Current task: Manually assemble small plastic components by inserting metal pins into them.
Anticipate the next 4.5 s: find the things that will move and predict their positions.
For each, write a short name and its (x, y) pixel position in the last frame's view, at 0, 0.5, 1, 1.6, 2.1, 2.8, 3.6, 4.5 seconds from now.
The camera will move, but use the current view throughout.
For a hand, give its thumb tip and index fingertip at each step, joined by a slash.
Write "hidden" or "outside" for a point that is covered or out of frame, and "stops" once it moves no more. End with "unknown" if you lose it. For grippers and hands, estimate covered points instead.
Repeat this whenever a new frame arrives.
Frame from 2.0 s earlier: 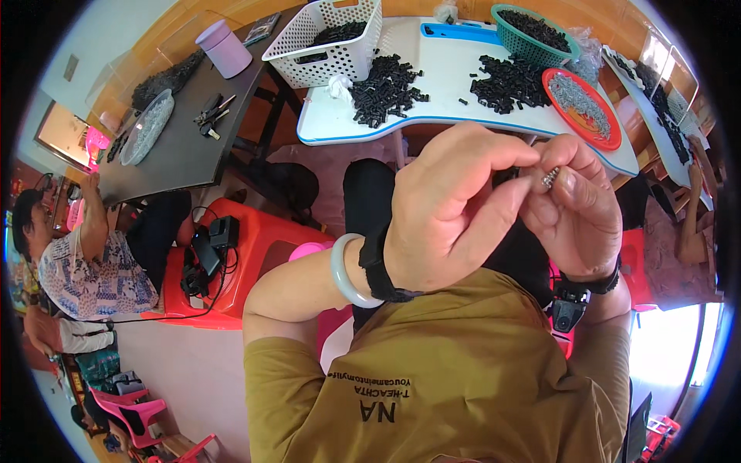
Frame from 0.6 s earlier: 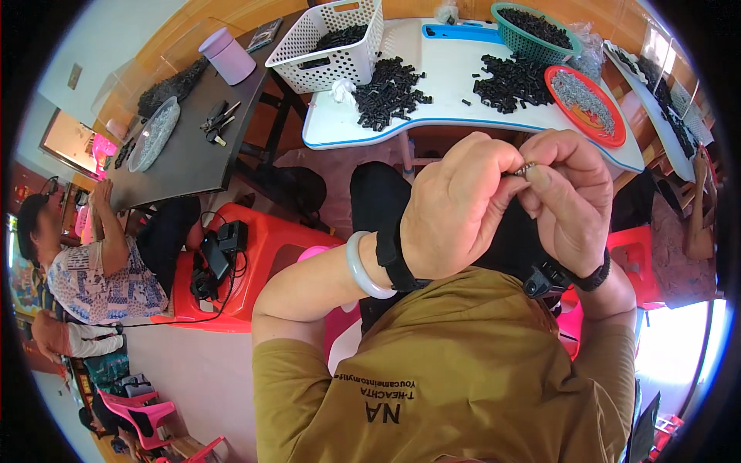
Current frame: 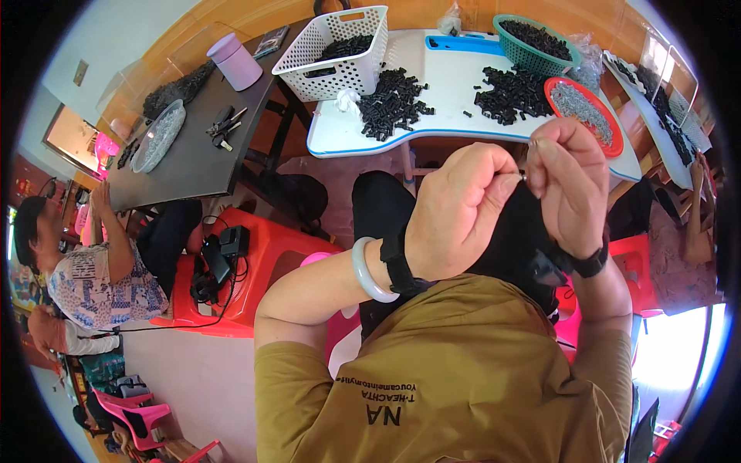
small metal spring: (522, 175) (504, 157) (532, 204) (549, 216) (563, 226) (554, 232) hidden hidden
black plastic sleeve: hidden hidden hidden hidden (516, 231) (535, 232) (526, 215) (526, 207)
left hand: (511, 183)/(508, 179) (494, 159)/(497, 163) (516, 205)/(519, 195) (523, 236)/(536, 224) (530, 254)/(538, 187) (526, 248)/(546, 182) (531, 232)/(532, 177) (533, 225)/(530, 210)
right hand: (541, 148)/(538, 142) (508, 119)/(506, 116) (512, 111)/(510, 107) (545, 229)/(538, 233) (562, 231)/(565, 221) (558, 239)/(564, 223) (512, 358)/(497, 350) (498, 413)/(448, 410)

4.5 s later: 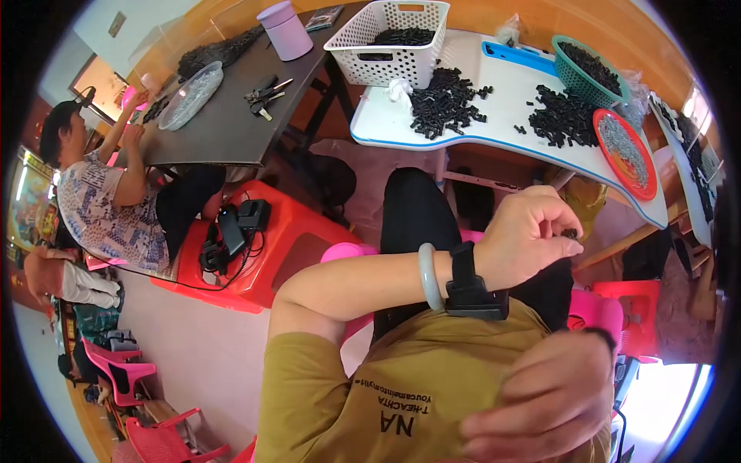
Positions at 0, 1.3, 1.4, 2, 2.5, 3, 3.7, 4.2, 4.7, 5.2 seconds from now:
black plastic sleeve: (568, 235) (563, 221) (563, 219) (571, 220) (575, 241) (578, 249) (577, 247) (575, 243) (582, 241) (580, 247)
black plastic plunger: (520, 130) (524, 115) (524, 114) (594, 196) (608, 243) (597, 249) (588, 244) (583, 239) (592, 234) (591, 243)
left hand: (572, 254)/(572, 238) (569, 237)/(566, 222) (569, 236)/(568, 221) (569, 244)/(570, 217) (568, 262)/(571, 236) (576, 272)/(577, 247) (575, 269)/(575, 247) (579, 266)/(573, 245) (578, 265)/(577, 243) (574, 266)/(574, 249)
right hand: (519, 439)/(479, 433) (518, 119)/(520, 115) (522, 122)/(523, 117) (617, 198)/(598, 181) (617, 256)/(622, 231) (600, 258)/(609, 239) (588, 248)/(601, 235) (582, 243)/(595, 237) (593, 238)/(603, 225) (589, 248)/(598, 238)

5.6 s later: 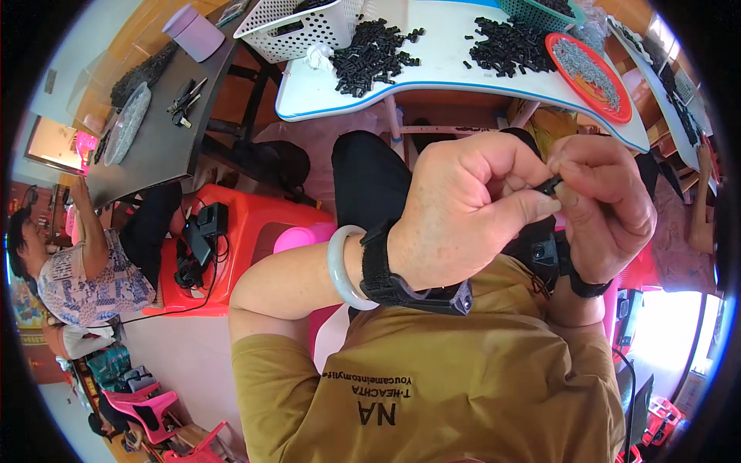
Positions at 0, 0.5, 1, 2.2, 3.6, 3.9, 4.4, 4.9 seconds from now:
black plastic sleeve: (544, 188) (557, 180) (549, 176) (551, 182) (565, 157) (566, 126) (480, 54) hidden
black plastic plunger: (556, 181) (568, 171) (561, 167) (565, 177) (581, 149) (583, 115) (491, 43) hidden
left hand: (540, 210)/(539, 191) (549, 208)/(545, 183) (550, 202)/(544, 180) (548, 204)/(552, 176) (495, 119)/(493, 109) (481, 111)/(481, 110) (468, 110)/(466, 109) (461, 125)/(460, 122)
right hand: (557, 187)/(567, 181) (571, 195)/(569, 160) (559, 187)/(564, 158) (587, 174)/(526, 184) (589, 118)/(573, 202) (585, 87)/(572, 176) (490, 23)/(497, 85) outside

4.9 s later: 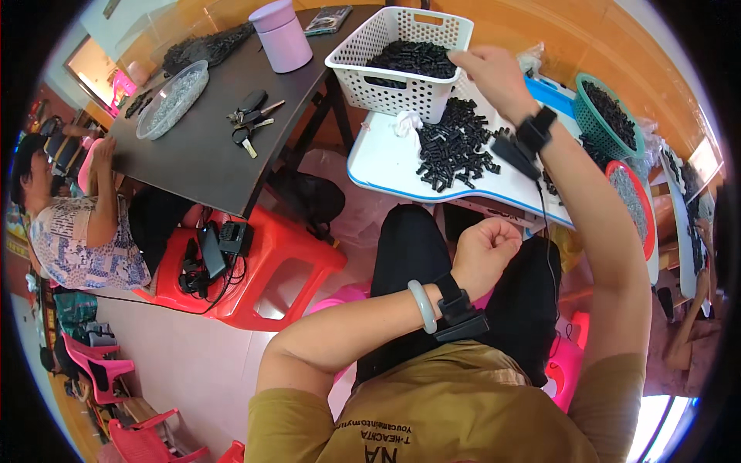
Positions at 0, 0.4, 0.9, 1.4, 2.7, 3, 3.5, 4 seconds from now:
short black plastic piece: hidden hidden hidden hidden (562, 208) (567, 209) (556, 211) (526, 198)
left hand: (514, 244)/(516, 242) (509, 240)/(509, 236) (501, 247)/(501, 245) (499, 253)/(498, 252) (501, 263)/(500, 262) stops
right hand: (451, 60)/(462, 73) (482, 82)/(488, 73) (538, 188)/(537, 182) (571, 173)/(567, 166) (567, 209)/(560, 206) (577, 209)/(563, 202) (565, 213)/(555, 204) (529, 206)/(525, 197)

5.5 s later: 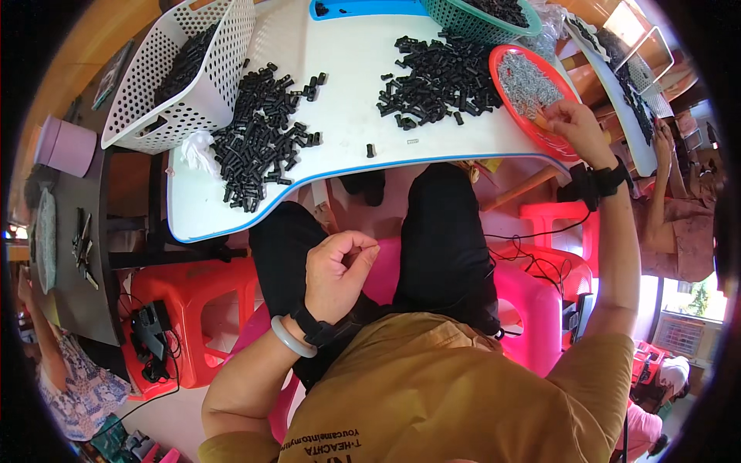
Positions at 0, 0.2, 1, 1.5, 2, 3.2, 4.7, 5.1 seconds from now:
left hand: (372, 251)/(371, 248) (375, 253)/(373, 250) (386, 252)/(383, 249) (388, 251)/(385, 247) (387, 248)/(384, 241) (385, 250)/(383, 247) (381, 250)/(380, 247) (378, 249)/(376, 241)
right hand: (551, 121)/(548, 116) (546, 141)/(549, 139) (535, 124)/(527, 120) (335, 140)/(340, 131) (338, 112)/(342, 104) (435, 90)/(429, 86) (448, 113)/(445, 106) (437, 120)/(435, 115)

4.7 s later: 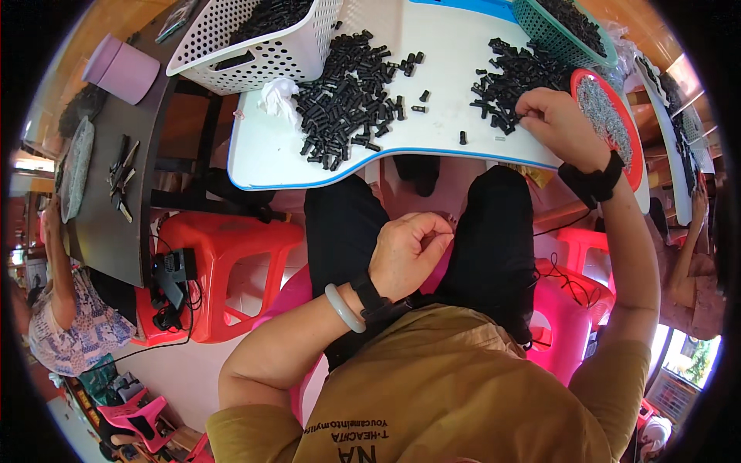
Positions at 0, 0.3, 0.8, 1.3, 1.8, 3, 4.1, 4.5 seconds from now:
short black plastic piece: hidden (519, 119) (508, 129) hidden hidden hidden hidden hidden
black plastic sleeve: hidden hidden hidden hidden hidden (465, 219) (463, 239) (468, 245)
left hand: (447, 237)/(446, 234) (446, 235)/(446, 227) (446, 235)/(446, 226) (448, 239)/(446, 230) (449, 242)/(448, 232) (448, 240)/(451, 200) (452, 251)/(452, 229) (463, 263)/(460, 238)
right hand: (530, 121)/(528, 114) (524, 125)/(522, 120) (512, 141)/(507, 136) (517, 108)/(514, 102) (523, 114)/(521, 108) (473, 220)/(461, 208) (494, 239)/(496, 225) (492, 249)/(495, 236)

